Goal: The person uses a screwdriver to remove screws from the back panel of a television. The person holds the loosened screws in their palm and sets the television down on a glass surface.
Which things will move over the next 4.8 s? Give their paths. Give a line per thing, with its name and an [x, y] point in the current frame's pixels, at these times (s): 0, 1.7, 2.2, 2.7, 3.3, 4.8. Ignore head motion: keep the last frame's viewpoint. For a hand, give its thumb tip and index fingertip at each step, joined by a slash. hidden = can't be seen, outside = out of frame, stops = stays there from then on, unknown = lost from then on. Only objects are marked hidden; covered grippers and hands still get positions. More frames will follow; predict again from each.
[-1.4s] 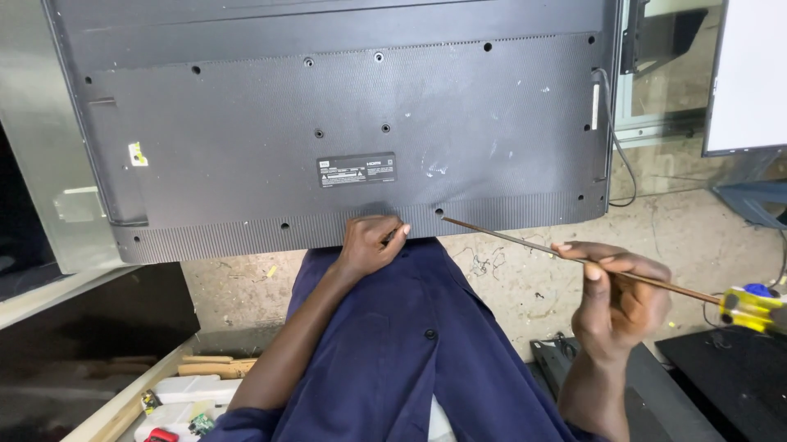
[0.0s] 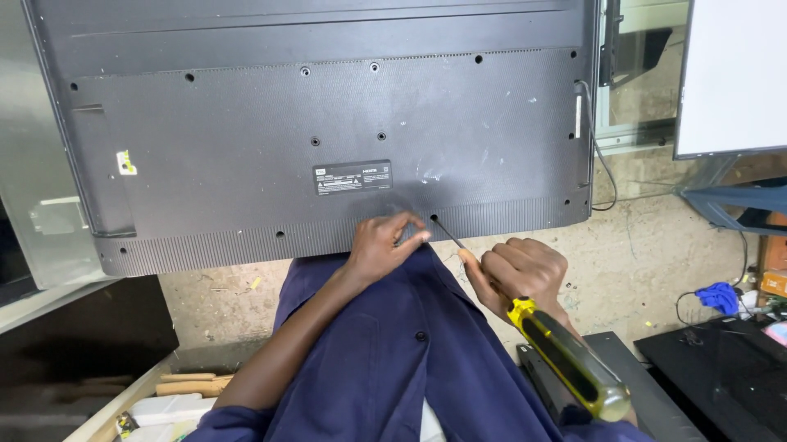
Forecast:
long screwdriver with yellow and black handle: [523, 313] hidden hidden [602, 375] [745, 301] [773, 310]
right hand: [466, 252]/[496, 285] [455, 242]/[459, 237] [470, 237]/[481, 236] [610, 372]/[559, 337] [660, 273]/[681, 279] [709, 283]/[721, 287]

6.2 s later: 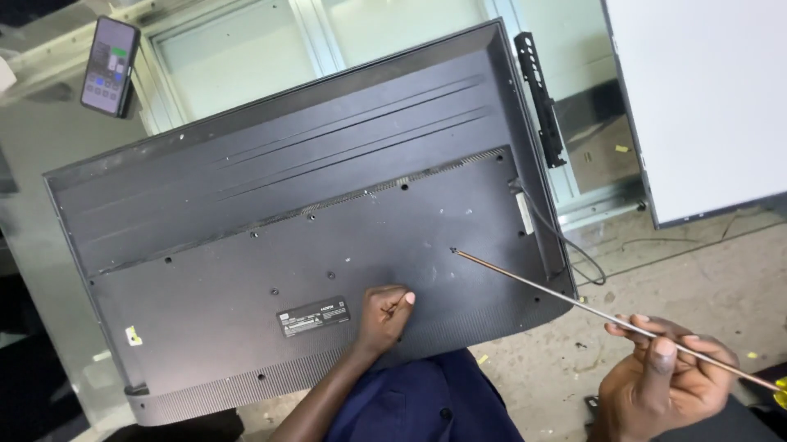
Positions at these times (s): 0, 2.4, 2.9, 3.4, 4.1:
long screwdriver with yellow and black handle: [658, 339] hidden hidden outside outside
small screw: [453, 250] hidden hidden outside outside
left hand: [413, 292]/[392, 315] [152, 345]/[160, 367] [154, 344]/[164, 361] [164, 346]/[172, 364] [132, 415]/[134, 412]

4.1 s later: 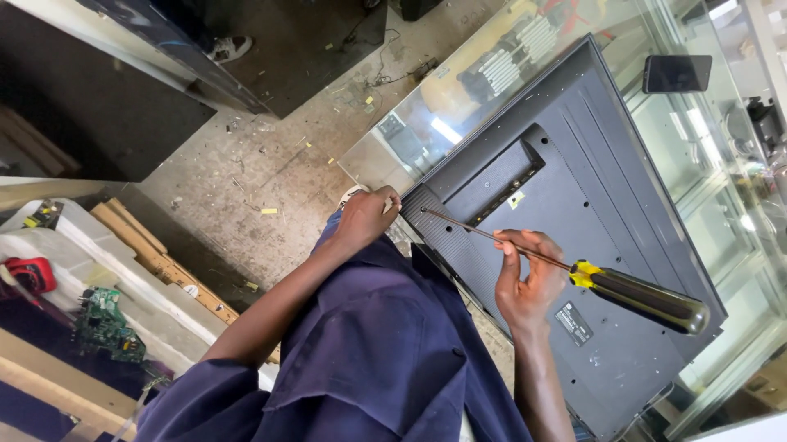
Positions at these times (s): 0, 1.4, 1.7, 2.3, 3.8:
long screwdriver with yellow and black handle: [566, 266] [513, 282] [504, 282] [469, 356] [563, 291]
left hand: [396, 209]/[394, 206] [453, 239]/[453, 231] [450, 252]/[461, 232] [456, 225]/[456, 233] [411, 207]/[424, 208]
right hand: [510, 243]/[524, 234] [479, 246]/[478, 254] [452, 257]/[466, 261] [505, 360]/[434, 332] [611, 341]/[615, 306]

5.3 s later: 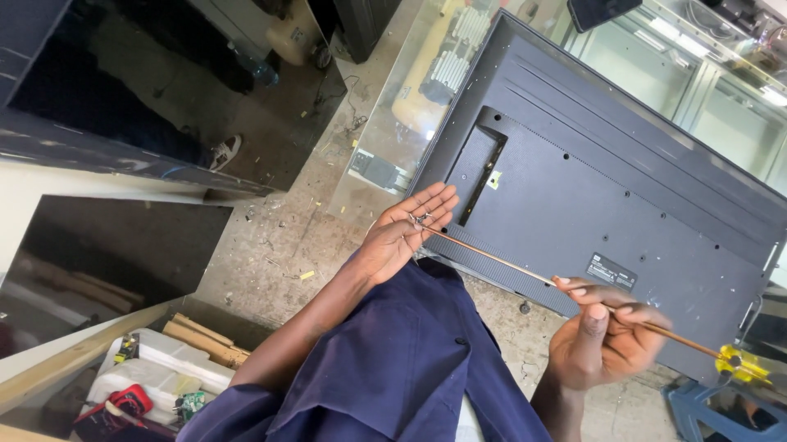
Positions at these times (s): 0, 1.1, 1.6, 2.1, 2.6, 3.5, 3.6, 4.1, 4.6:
long screwdriver with yellow and black handle: [639, 322] [648, 306] [673, 335] [772, 396] outside outside outside outside outside
handful of small screws: [419, 220] hidden hidden [595, 262] [725, 307] [715, 331] [715, 331] [714, 330] hidden
small screw: hidden [437, 219] [472, 224] [624, 260] [772, 326] outside outside outside hidden
left hand: [425, 228]/[443, 187] [436, 223]/[442, 218] [474, 228]/[478, 225] [600, 238]/[622, 239] [739, 318]/[731, 287] [715, 335]/[718, 332] [716, 337]/[717, 331] [717, 335]/[714, 333] [731, 349]/[726, 353]
right hand: [598, 305]/[622, 315] [620, 294]/[638, 303] [642, 316]/[653, 320] [768, 390]/[775, 394] outside outside outside outside outside

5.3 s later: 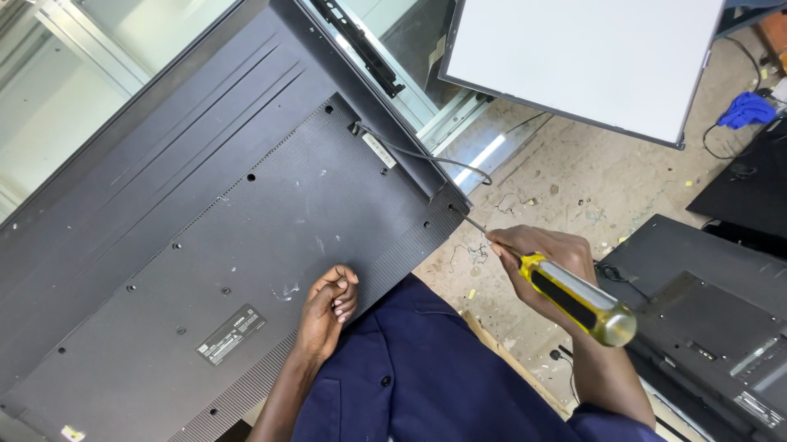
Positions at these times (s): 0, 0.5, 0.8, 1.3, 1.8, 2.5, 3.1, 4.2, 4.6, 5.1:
long screwdriver with yellow and black handle: [539, 270] [542, 292] [548, 288] [564, 290] [571, 307] [536, 226] [473, 288] [526, 183] [537, 153] [536, 118]
handful of small screws: hidden hidden hidden hidden hidden hidden hidden [295, 275] [330, 230] hidden
small screw: hidden hidden hidden hidden hidden hidden hidden [318, 260] [332, 196] [352, 151]
left hand: [349, 282]/[355, 279] [345, 288]/[353, 282] [343, 289]/[349, 283] [340, 290]/[346, 290] [340, 298]/[340, 300] [311, 314]/[319, 300] [295, 320]/[297, 311] [322, 262]/[322, 256] [346, 219]/[354, 213] [363, 229]/[344, 255]
right hand: [497, 239]/[487, 240] [503, 325]/[548, 229] [531, 319]/[518, 296] [618, 337]/[578, 312] [655, 374]/[574, 327] [486, 227]/[483, 220] [485, 289]/[510, 282] [474, 198]/[483, 195] [505, 157]/[522, 154] [455, 134]/[468, 127]

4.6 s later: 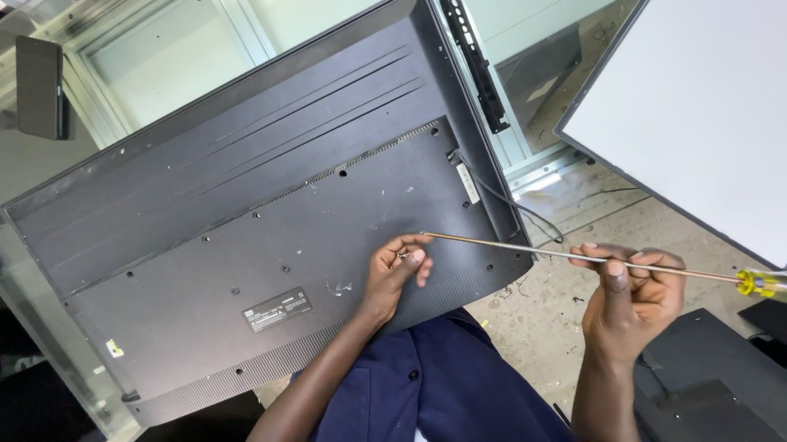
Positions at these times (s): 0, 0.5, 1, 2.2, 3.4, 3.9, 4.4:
long screwdriver with yellow and black handle: [652, 268] [676, 247] [618, 271] [571, 308] hidden [514, 282] [530, 347]
small screw: [422, 232] [462, 204] [459, 201] hidden hidden hidden hidden
left hand: [422, 252]/[429, 246] [434, 266]/[407, 283] [436, 265]/[412, 286] [435, 266]/[412, 285] [402, 185]/[395, 193] [422, 200]/[421, 200] [465, 217]/[476, 206]
right hand: [615, 258]/[633, 260] [576, 225]/[594, 225] [517, 225]/[528, 230] [497, 237]/[522, 272] [494, 211]/[482, 216] [485, 286]/[519, 281] [477, 337]/[547, 319]

